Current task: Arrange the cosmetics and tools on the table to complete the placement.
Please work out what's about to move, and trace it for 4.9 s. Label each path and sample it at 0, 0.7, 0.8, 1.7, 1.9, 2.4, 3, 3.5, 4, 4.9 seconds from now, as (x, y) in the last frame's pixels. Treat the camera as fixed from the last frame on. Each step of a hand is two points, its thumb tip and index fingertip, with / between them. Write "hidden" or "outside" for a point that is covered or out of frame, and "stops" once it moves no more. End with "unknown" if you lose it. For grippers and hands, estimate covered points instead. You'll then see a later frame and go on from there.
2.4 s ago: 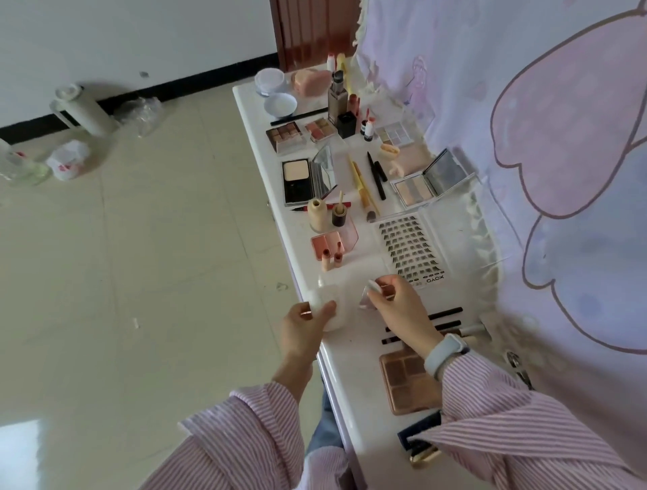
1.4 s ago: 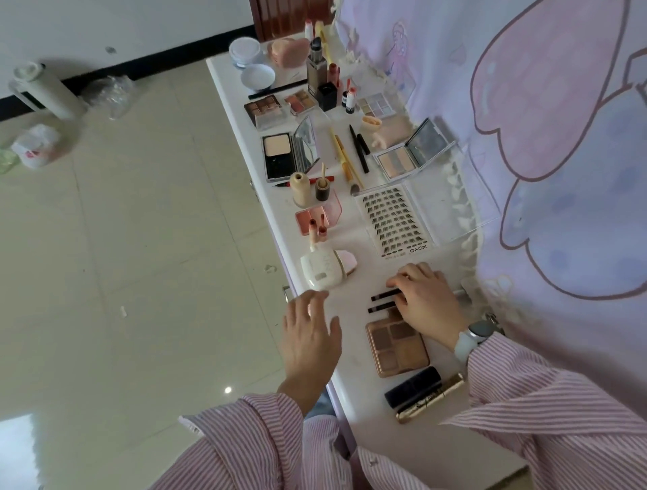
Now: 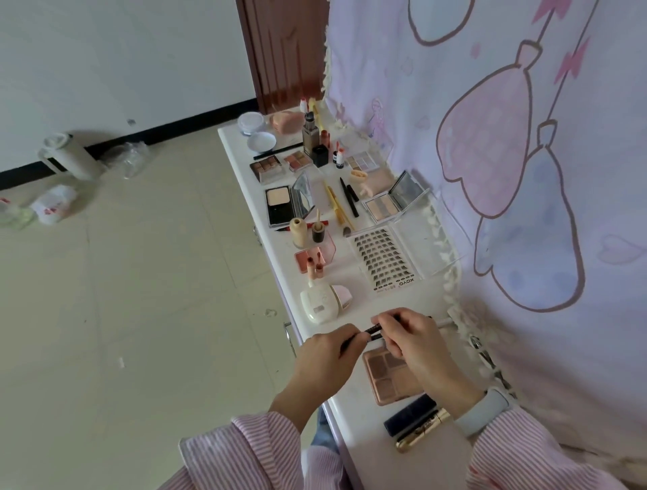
thin black makeup pencil: (384, 327) (382, 348) (382, 349) (344, 320) stops
short black pencil cap: (359, 336) (351, 368) (350, 368) (341, 346) (344, 334) (336, 328) (326, 342) stops
thin black makeup pencil: (377, 336) (377, 336) (377, 336) (377, 336) (377, 336) (374, 329) (355, 376) (331, 381) (322, 366) (338, 330)
short black pencil cap: hidden hidden hidden hidden hidden hidden (376, 384) (345, 392) (392, 356) (346, 346)
left hand: (364, 330)/(358, 344) (366, 358)/(366, 351) (370, 362)/(364, 334) (341, 363)/(342, 350) (340, 346)/(339, 333) (336, 352)/(339, 345) (341, 368)/(345, 367) (317, 368)/(325, 369) (300, 371)/(304, 366) (326, 342)/(317, 334)
right hand: (378, 314)/(370, 323) (383, 331)/(378, 337) (383, 332)/(377, 334) (368, 306)/(362, 298) (381, 315)/(377, 309) (375, 330)/(377, 324) (360, 372)/(352, 372) (347, 370)/(342, 376) (391, 352)/(381, 324) (363, 360)/(349, 349)

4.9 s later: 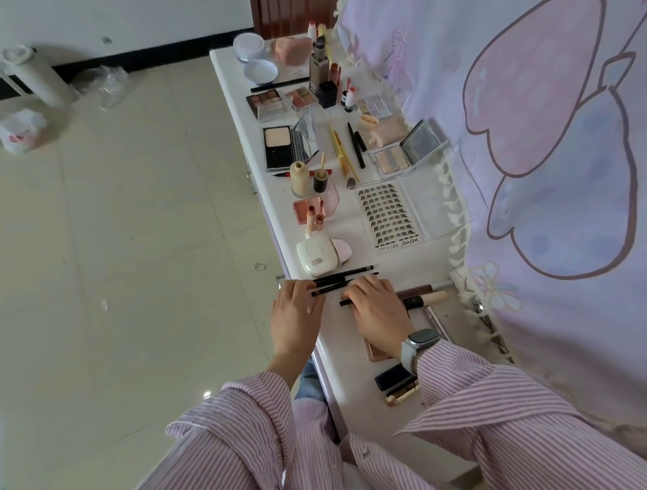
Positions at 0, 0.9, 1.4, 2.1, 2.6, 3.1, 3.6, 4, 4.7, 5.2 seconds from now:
red lip gloss with silver cap: (419, 290) (405, 284) (368, 289) (343, 269) (333, 282) (331, 285) (335, 284) (341, 299) (343, 289) (344, 283)
left hand: (321, 297)/(313, 288) (335, 344)/(331, 321) (342, 295)/(338, 272) (301, 289)/(300, 286) (269, 276)/(287, 307) (272, 281)/(285, 310) (292, 280)/(296, 294) (295, 281)/(297, 314) (302, 282)/(304, 317) (299, 280)/(304, 311)
right hand: (359, 317)/(346, 305) (394, 284)/(387, 276) (370, 294)/(364, 298) (378, 248)/(382, 230) (363, 255)/(361, 258) (371, 262)/(353, 256) (376, 258)/(355, 265) (367, 267)/(357, 281) (371, 249)/(365, 266) (394, 242)/(387, 244)

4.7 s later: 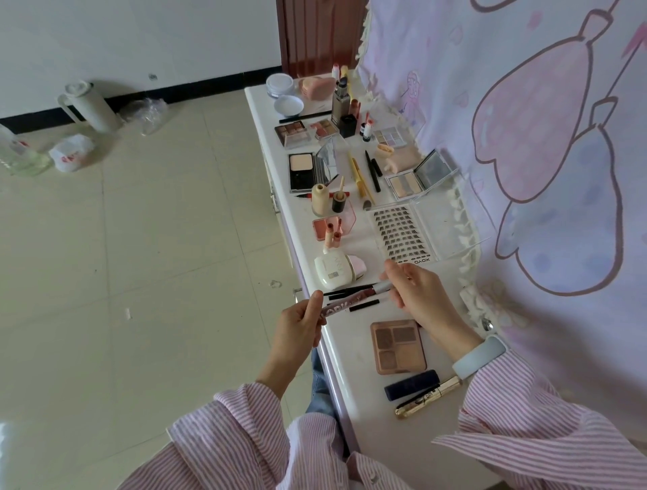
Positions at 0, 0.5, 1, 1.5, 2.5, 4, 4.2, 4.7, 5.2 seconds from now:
red lip gloss with silver cap: (357, 297) (358, 291) (359, 290) (358, 284) (379, 212) (372, 211) stops
brown square contour palette: (398, 347) (398, 347) (398, 347) (398, 347) (398, 347) (398, 347) (398, 347) (395, 347) (377, 324)
left hand: (319, 291)/(320, 323) (317, 289)/(320, 318) (316, 287)/(320, 320) (314, 286)/(320, 316) (314, 287)/(295, 258) (311, 275)/(299, 249) (311, 275)/(300, 248) (316, 322)/(307, 297) (338, 303)/(354, 302)
right hand: (384, 263)/(378, 279) (406, 257)/(399, 259) (414, 253)/(407, 255) (423, 248)/(412, 254) (368, 221)/(367, 222) (360, 228)/(363, 227) (364, 229)/(370, 223) (388, 380)/(376, 324) (357, 352)/(368, 283)

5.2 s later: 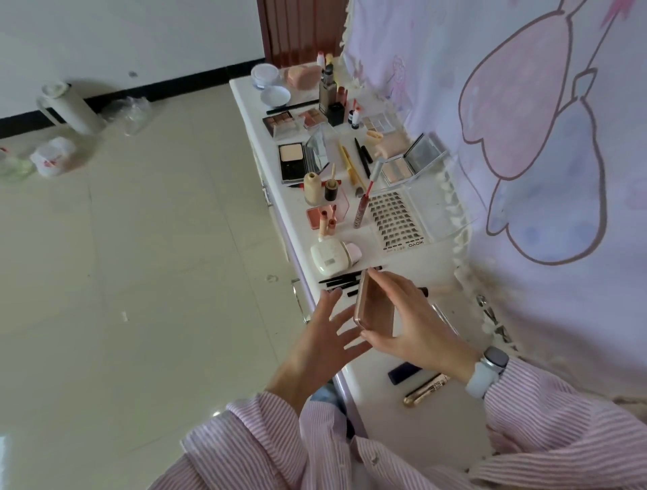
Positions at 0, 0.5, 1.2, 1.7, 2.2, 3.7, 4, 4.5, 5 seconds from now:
brown square contour palette: (375, 304) (335, 312) (355, 324) stops
cream lip tint tube: (440, 290) (440, 290) (440, 290) (437, 290) (437, 258) (347, 310) (349, 309) (323, 299) (337, 264)
black lip tint applicator cap: (424, 292) (424, 292) (424, 292) (419, 292) (426, 248) (367, 302) (370, 301) (401, 266) (420, 260)
left hand: (337, 287)/(352, 286) (331, 288)/(347, 306) (339, 308)/(342, 321) (337, 315)/(335, 312) (333, 307)/(321, 292) (353, 311)/(344, 307) (353, 309)/(345, 305) (331, 295)/(325, 305) (341, 259)/(348, 271)
right hand: (357, 332)/(364, 265) (351, 331)/(335, 308) (407, 296)/(396, 298) (433, 291)/(418, 271) (422, 255)/(424, 244) (369, 285)/(366, 289) (369, 288)/(364, 283) (404, 262)/(400, 258) (419, 259)/(412, 260)

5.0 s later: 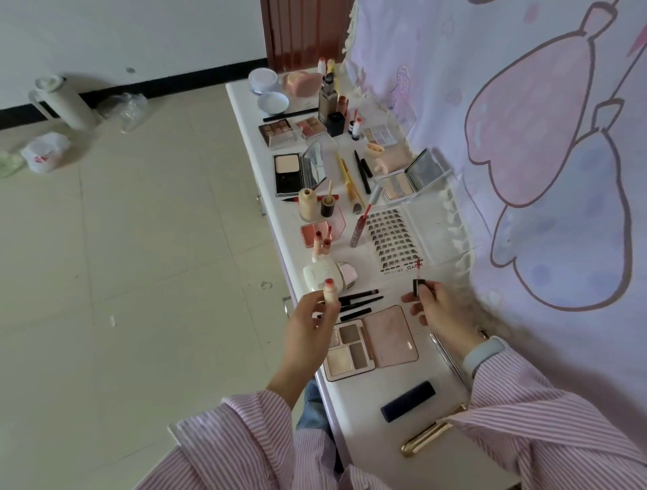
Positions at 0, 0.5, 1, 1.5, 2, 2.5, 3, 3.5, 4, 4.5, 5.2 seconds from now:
cream lip tint tube: (330, 293) (390, 270) (398, 279) stops
slim silver mascara tube: (448, 359) hidden hidden hidden (447, 355) (395, 434) (350, 454) (373, 429) (389, 391) (377, 386) (363, 374)
mascara wand with silver handle: hidden hidden hidden hidden hidden hidden (383, 433) (407, 411) (433, 373) (431, 365) (428, 364)
left hand: (335, 288)/(342, 299) (395, 264)/(394, 266) (402, 281)/(399, 273) (382, 290)/(380, 263) (357, 351)/(358, 329) (382, 402)/(393, 404) (316, 406)/(325, 449) (344, 394)/(347, 424) (358, 372)/(372, 384) (353, 365)/(362, 392) (351, 364)/(359, 374)
right hand: (418, 285)/(410, 285) (413, 280)/(417, 276) (409, 283)/(413, 276) (437, 322)/(429, 311) (450, 359)/(447, 346) (412, 427)/(402, 424) (391, 407)/(380, 421) (411, 384)/(396, 380) (448, 365)/(449, 346) (434, 357)/(427, 345) (434, 356)/(429, 350)

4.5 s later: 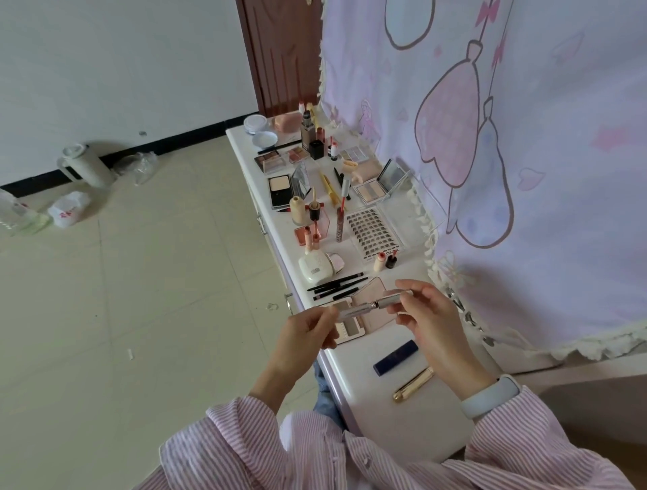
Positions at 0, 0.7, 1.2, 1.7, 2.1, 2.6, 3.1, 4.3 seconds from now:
slim silver mascara tube: (353, 312) (348, 320) (324, 270) (336, 273) (336, 278) (356, 274) (410, 276) (407, 282)
mascara wand with silver handle: (394, 298) (400, 310) (402, 266) (396, 272) (393, 272) stops
left hand: (336, 307)/(346, 326) (339, 318)/(346, 325) (324, 277)/(328, 275) (336, 279)/(338, 271) (339, 281)/(342, 274) (355, 276)/(360, 275) (332, 284)/(317, 264) (315, 303)/(303, 284)
right hand: (398, 293)/(391, 284) (404, 303)/(402, 302) (407, 270)/(409, 269) (393, 275)/(394, 273) (388, 275)/(392, 270) (380, 287)/(377, 281) (405, 282)/(406, 280) (398, 283)/(400, 281)

